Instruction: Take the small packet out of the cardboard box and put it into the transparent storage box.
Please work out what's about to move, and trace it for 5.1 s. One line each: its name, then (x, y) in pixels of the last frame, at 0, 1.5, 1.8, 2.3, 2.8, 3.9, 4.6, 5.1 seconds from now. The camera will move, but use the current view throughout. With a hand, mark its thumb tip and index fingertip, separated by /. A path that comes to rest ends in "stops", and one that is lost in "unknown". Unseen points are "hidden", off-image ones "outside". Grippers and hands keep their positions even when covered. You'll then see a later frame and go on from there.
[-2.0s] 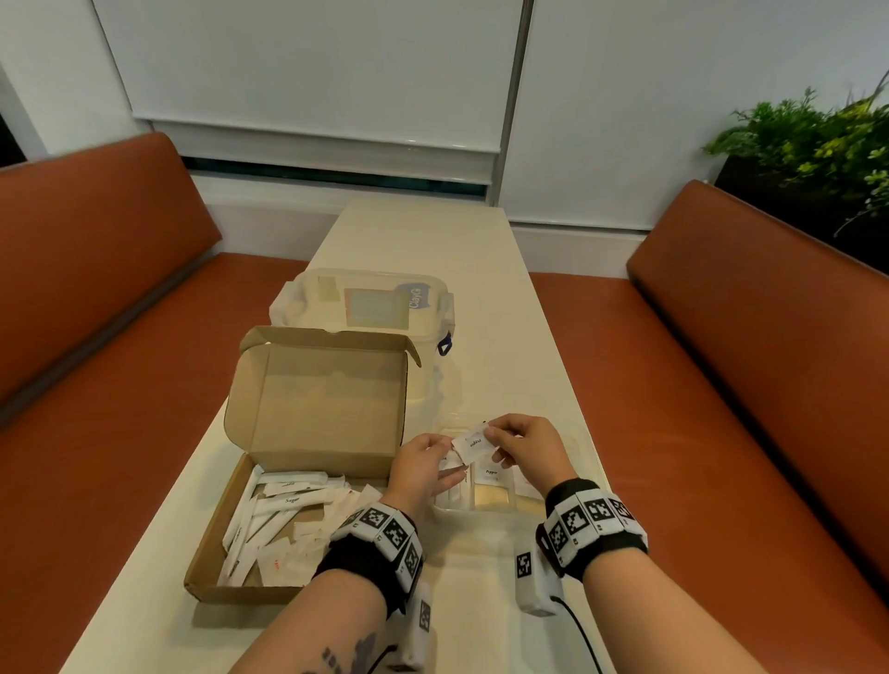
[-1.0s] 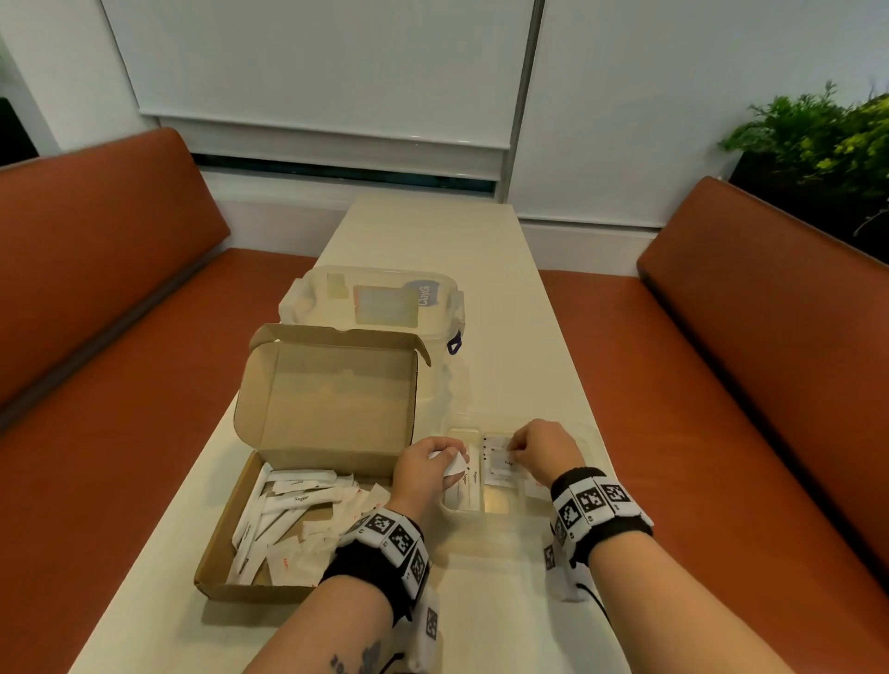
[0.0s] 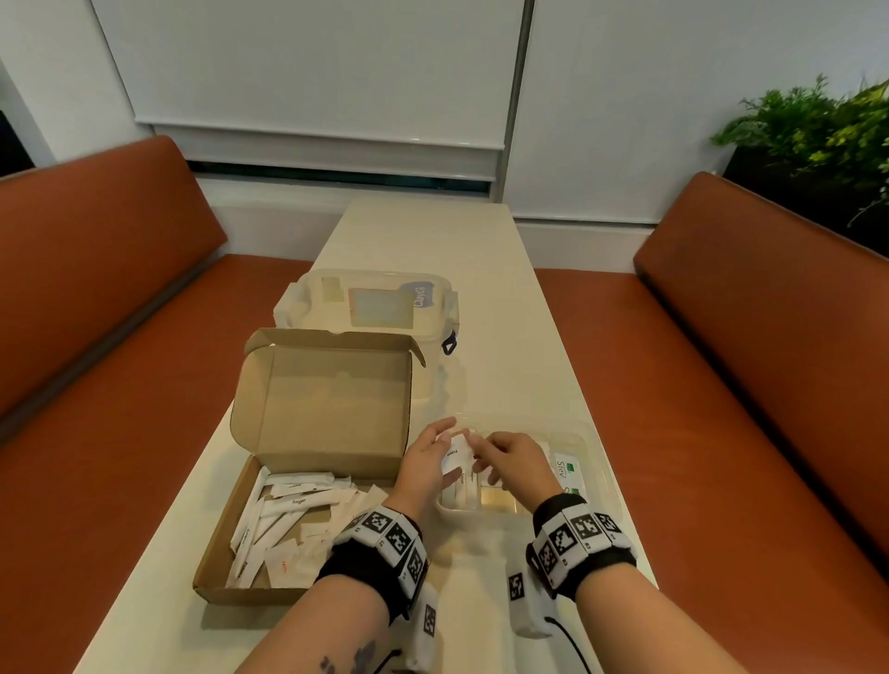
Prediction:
small white packet: (457, 452) (491, 463) stops
bunch of small white packets: hidden hidden hidden hidden hidden hidden (315, 448) (332, 421)
left hand: (445, 434)/(459, 420) (428, 462)/(428, 446) (426, 463)/(428, 446) (394, 439)/(404, 448) (235, 492)/(233, 482) (221, 506)/(237, 496) (259, 433)/(258, 428) (310, 443)/(311, 435)
right hand: (468, 437)/(472, 458) (510, 464)/(503, 469) (506, 460)/(504, 465) (454, 445)/(455, 450) (293, 564)/(308, 507) (306, 571)/(307, 558) (319, 443)/(312, 437) (335, 415)/(333, 406)

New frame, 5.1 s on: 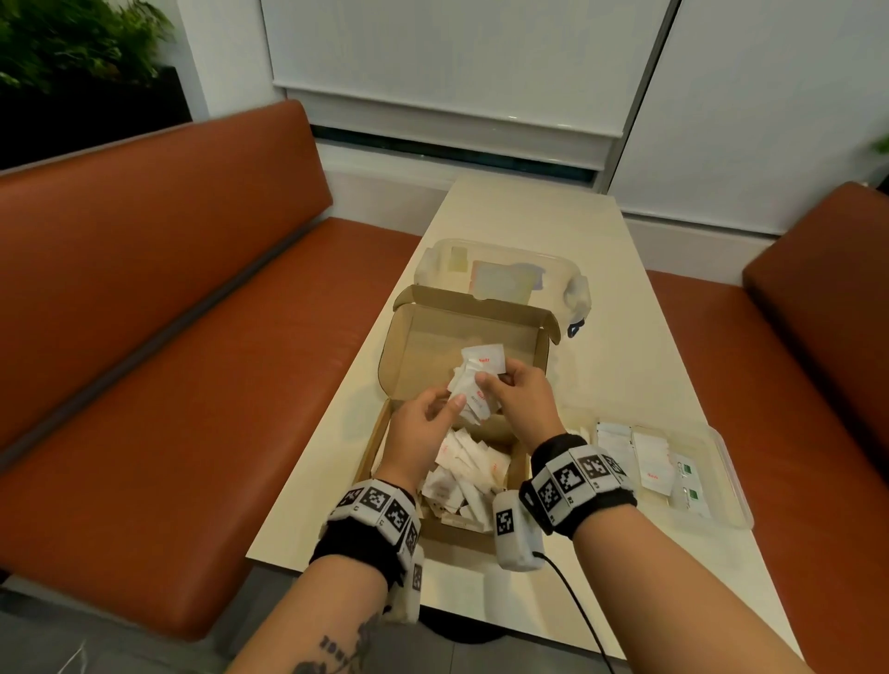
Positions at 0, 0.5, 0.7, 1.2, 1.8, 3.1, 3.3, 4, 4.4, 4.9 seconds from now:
bunch of small white packets: (476, 379) (496, 418) (509, 410) (476, 402) (459, 406) (591, 408) (589, 410) (563, 398) (560, 403) (571, 400)
narrow white stick packet: hidden hidden hidden hidden hidden (609, 430) (606, 432) (573, 449) (570, 451) (589, 459)
left hand: (459, 395)/(454, 389) (500, 395)/(501, 402) (507, 395)/(508, 391) (469, 390)/(476, 388) (451, 395)/(450, 389) (601, 395)/(604, 398) (599, 398)/(601, 401) (568, 387)/(571, 377) (565, 392)/(568, 382) (575, 385)/(581, 378)
right hand: (481, 374)/(477, 366) (495, 413)/(489, 414) (509, 402)/(505, 406) (505, 427)/(499, 436) (493, 476)/(486, 470) (599, 449)/(608, 437) (596, 446)/(606, 447) (578, 450)/(573, 452) (567, 465)/(564, 444) (602, 416)/(593, 421)

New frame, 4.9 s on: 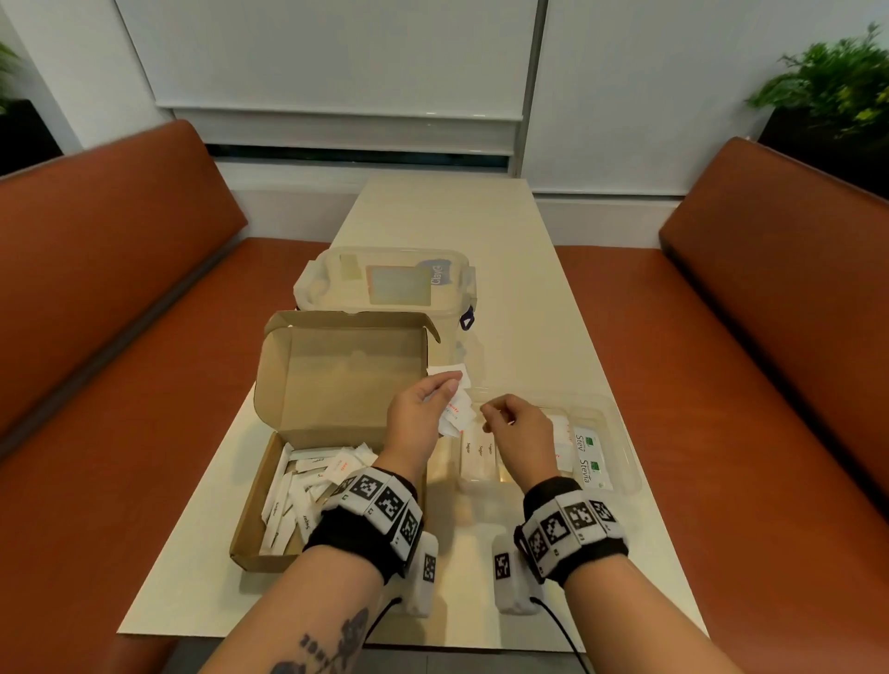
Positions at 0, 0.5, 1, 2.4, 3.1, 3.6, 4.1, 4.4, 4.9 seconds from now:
bunch of small white packets: (453, 397) (497, 415) (512, 435) (491, 433) (496, 435) (499, 439) (505, 449) (507, 442) (500, 435)
small white packet with red print: hidden hidden hidden hidden hidden hidden hidden (514, 429) (548, 443)
left hand: (453, 382)/(461, 373) (486, 396)/(490, 373) (496, 409)/(506, 408) (489, 417)/(493, 407) (493, 419)/(499, 409) (475, 398)/(510, 414) (535, 435)/(521, 424) (519, 444)/(514, 419) (507, 431)/(502, 409)
right hand: (488, 407)/(482, 413) (511, 424)/(515, 424) (529, 426)/(533, 433) (557, 448)/(561, 450) (573, 452)/(565, 449) (496, 438)/(493, 400) (515, 436)/(511, 430) (526, 422)/(526, 421) (554, 447)/(554, 452)

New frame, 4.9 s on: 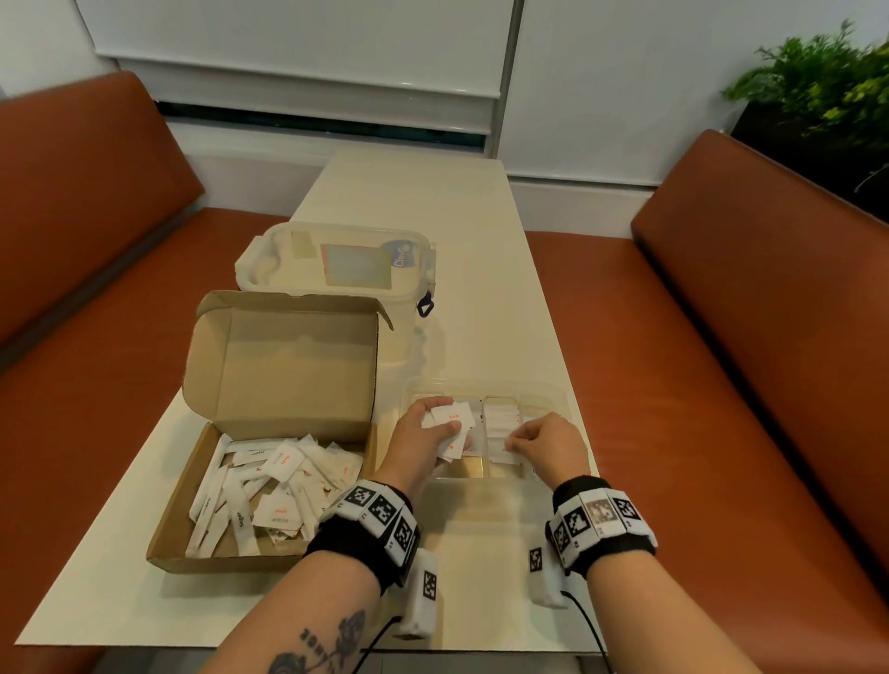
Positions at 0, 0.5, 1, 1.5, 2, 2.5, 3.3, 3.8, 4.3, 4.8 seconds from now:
small white packet with red print: hidden hidden hidden (472, 418) (501, 442) (501, 437) (500, 430) hidden hidden hidden
left hand: (459, 424)/(456, 401) (461, 426)/(458, 401) (462, 430)/(463, 405) (468, 430)/(465, 405) (458, 424)/(456, 400) (459, 426)/(457, 401) (461, 420)/(462, 407) (461, 448)/(465, 400) (461, 450)/(444, 386) (473, 441)/(473, 407)
right hand: (508, 440)/(508, 446) (514, 452)/(519, 441) (510, 445)/(519, 440) (475, 420)/(480, 414) (510, 446)/(510, 451) (509, 454)/(520, 450) (498, 432)/(517, 441) (459, 434)/(453, 411) (462, 447)/(443, 408) (466, 412)/(466, 421)

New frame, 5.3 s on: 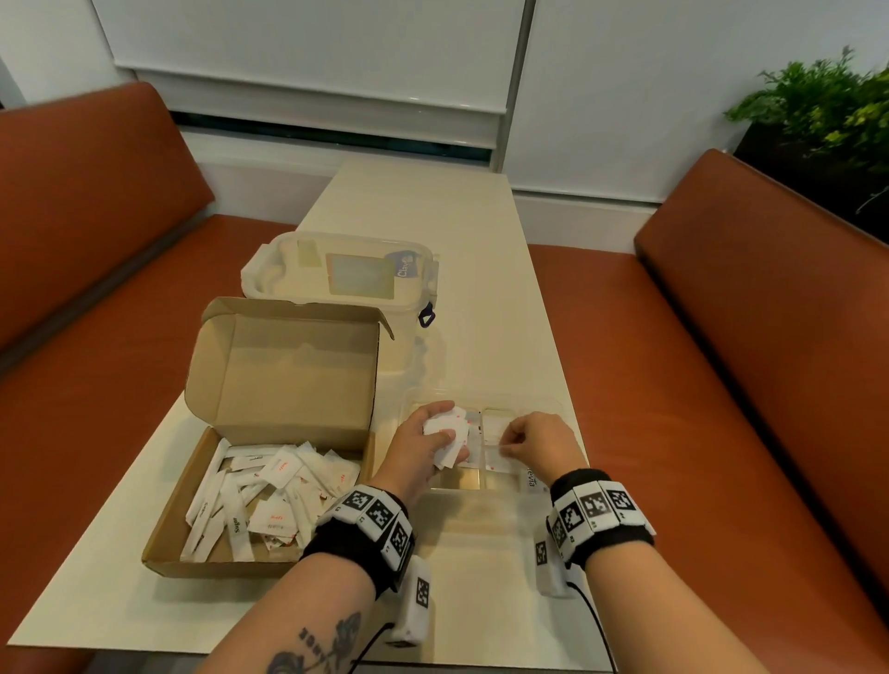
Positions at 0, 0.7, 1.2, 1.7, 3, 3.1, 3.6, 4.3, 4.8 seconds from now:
left hand: (454, 437)/(458, 408) (456, 439)/(462, 409) (458, 440)/(463, 411) (452, 458)/(465, 412) (454, 424)/(460, 421) (451, 426)/(458, 420) (453, 427)/(464, 419) (442, 424)/(461, 418) (438, 455)/(457, 410)
right hand: (502, 448)/(501, 451) (507, 460)/(514, 456) (502, 443)/(504, 439) (462, 440)/(464, 426) (500, 430)/(508, 432) (500, 442)/(513, 446) (500, 454)/(512, 450) (458, 433)/(463, 423) (450, 452)/(464, 419)

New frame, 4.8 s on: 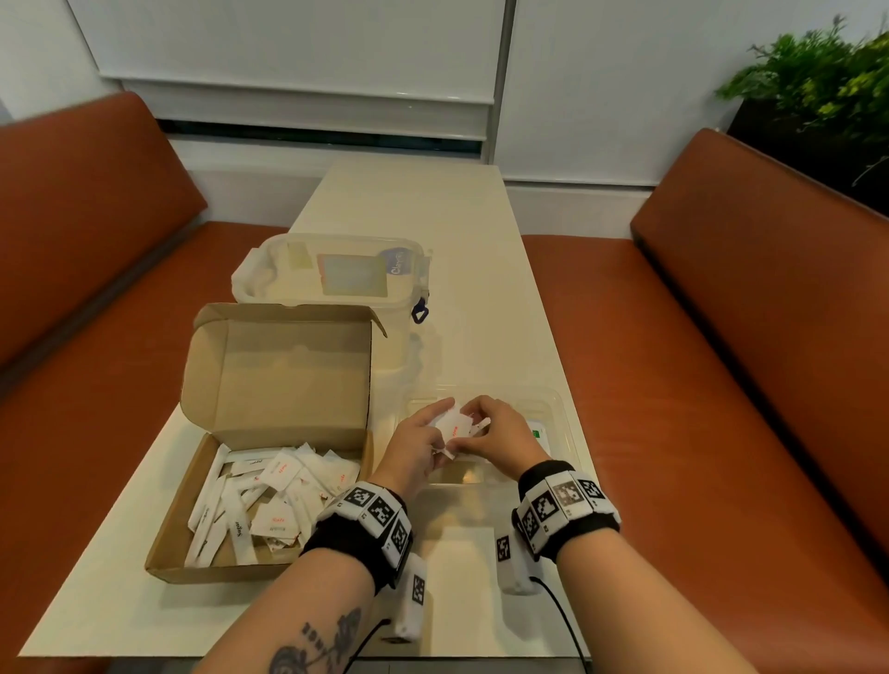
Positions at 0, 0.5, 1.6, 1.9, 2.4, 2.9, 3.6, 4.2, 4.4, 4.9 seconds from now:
small white packet with red print: hidden (449, 419) (494, 439) (494, 438) (489, 422) hidden hidden hidden hidden hidden
small white packet with red print: hidden hidden hidden hidden hidden hidden (453, 406) (494, 442) stops
left hand: (436, 450)/(454, 404) (441, 450)/(455, 407) (433, 444)/(444, 403) (435, 444)/(445, 404) (435, 447)/(448, 403) (443, 422)/(451, 401) (450, 410)/(454, 405) (442, 407)/(447, 395) stops
right hand: (448, 446)/(461, 413) (453, 420)/(457, 424) (502, 445)/(503, 443) (510, 449)/(508, 448) (489, 431)/(496, 432) (452, 437)/(462, 423) (458, 413)/(467, 410) (505, 431)/(495, 436) (505, 433)/(495, 438) (510, 441)/(503, 444)

